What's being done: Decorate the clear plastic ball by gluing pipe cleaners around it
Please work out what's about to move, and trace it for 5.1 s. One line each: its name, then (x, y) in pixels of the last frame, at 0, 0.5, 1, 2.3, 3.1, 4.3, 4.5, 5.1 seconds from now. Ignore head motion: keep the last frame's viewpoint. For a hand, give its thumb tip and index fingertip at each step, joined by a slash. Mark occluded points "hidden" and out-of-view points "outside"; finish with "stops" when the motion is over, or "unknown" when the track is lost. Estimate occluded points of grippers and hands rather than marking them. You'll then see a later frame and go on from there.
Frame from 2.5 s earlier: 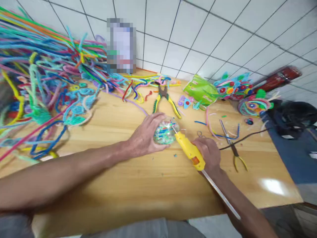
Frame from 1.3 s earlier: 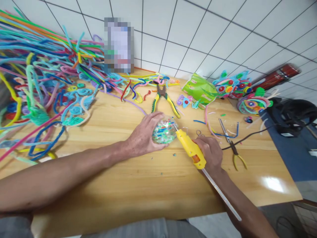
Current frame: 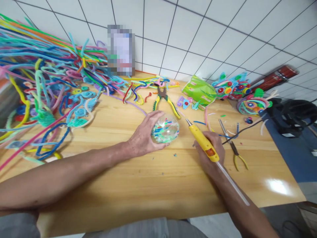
yellow hot glue gun: (205, 143) (205, 139) (200, 141) (195, 151) (189, 150) stops
left hand: (166, 143)/(165, 113) (165, 145)/(164, 114) (165, 143)/(164, 115) (165, 141)/(163, 116) (166, 150)/(166, 118) (165, 144)/(167, 119) stops
right hand: (196, 141)/(197, 136) (196, 138)/(199, 134) (195, 141)/(197, 135) (198, 152)/(192, 141) (190, 149)/(188, 143) (191, 150)/(187, 145) stops

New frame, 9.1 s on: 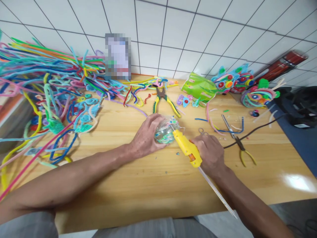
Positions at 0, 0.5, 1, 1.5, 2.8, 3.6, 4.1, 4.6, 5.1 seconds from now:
yellow hot glue gun: (188, 149) (189, 146) (190, 149) (192, 149) (194, 149) (197, 148) (192, 148) stops
right hand: (191, 146)/(189, 143) (191, 144)/(190, 142) (191, 148)/(189, 144) (193, 149)/(191, 145) (193, 145)/(190, 143) (193, 146)/(194, 148) (192, 144)/(189, 144) stops

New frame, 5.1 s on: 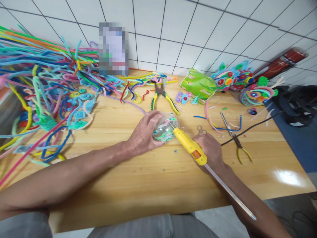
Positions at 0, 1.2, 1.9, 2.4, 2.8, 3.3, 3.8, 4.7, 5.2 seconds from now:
clear plastic ball with colored specks: (165, 128) (165, 128) (164, 128) (164, 128) (163, 128) (163, 128) (162, 122) (163, 124) (164, 126)
yellow hot glue gun: (191, 147) (191, 147) (190, 146) (190, 143) (189, 144) (189, 142) (201, 139) (197, 145) (193, 145)
left hand: (166, 139)/(165, 115) (166, 140)/(166, 116) (165, 139)/(165, 115) (165, 139)/(164, 115) (164, 138)/(164, 115) (163, 138)/(161, 113) (162, 136)/(157, 108) (164, 141)/(158, 111) (165, 141)/(162, 111)
right hand: (190, 143)/(188, 144) (192, 143)/(188, 144) (192, 146)/(189, 142) (191, 141)/(188, 139) (190, 142)/(188, 141) (191, 140)/(188, 140) (194, 139)/(196, 134) (193, 143)/(191, 139) (192, 142)/(188, 141)

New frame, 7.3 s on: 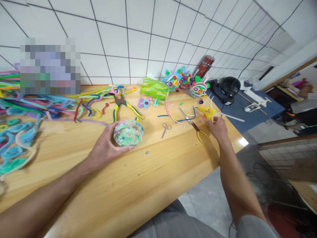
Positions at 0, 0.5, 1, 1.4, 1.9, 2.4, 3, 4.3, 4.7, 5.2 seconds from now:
right hand: (204, 117)/(208, 119) (161, 197)/(152, 200) (132, 161)/(134, 160) (142, 140)/(143, 124) (137, 147)/(141, 121) (139, 149)/(140, 123) (145, 146)/(141, 124) (108, 178)/(92, 168) (139, 142)/(137, 128) (141, 138)/(142, 125)

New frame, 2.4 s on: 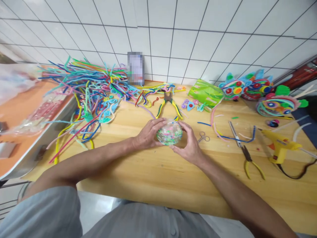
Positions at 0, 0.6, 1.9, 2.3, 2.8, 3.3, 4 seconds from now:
clear plastic ball with colored specks: (169, 132) (167, 132) (165, 127) stops
left hand: (167, 145)/(166, 122) (166, 152)/(162, 117) (166, 137)/(161, 116) (169, 145)/(162, 115) (159, 129)/(160, 114) (159, 123)/(160, 113) (85, 90)/(83, 92)
right hand: (170, 145)/(179, 123) (176, 145)/(180, 123) (145, 153)/(139, 141) (173, 139)/(176, 126) (176, 136)/(180, 124) (182, 134)/(184, 125) (185, 131)/(186, 124)

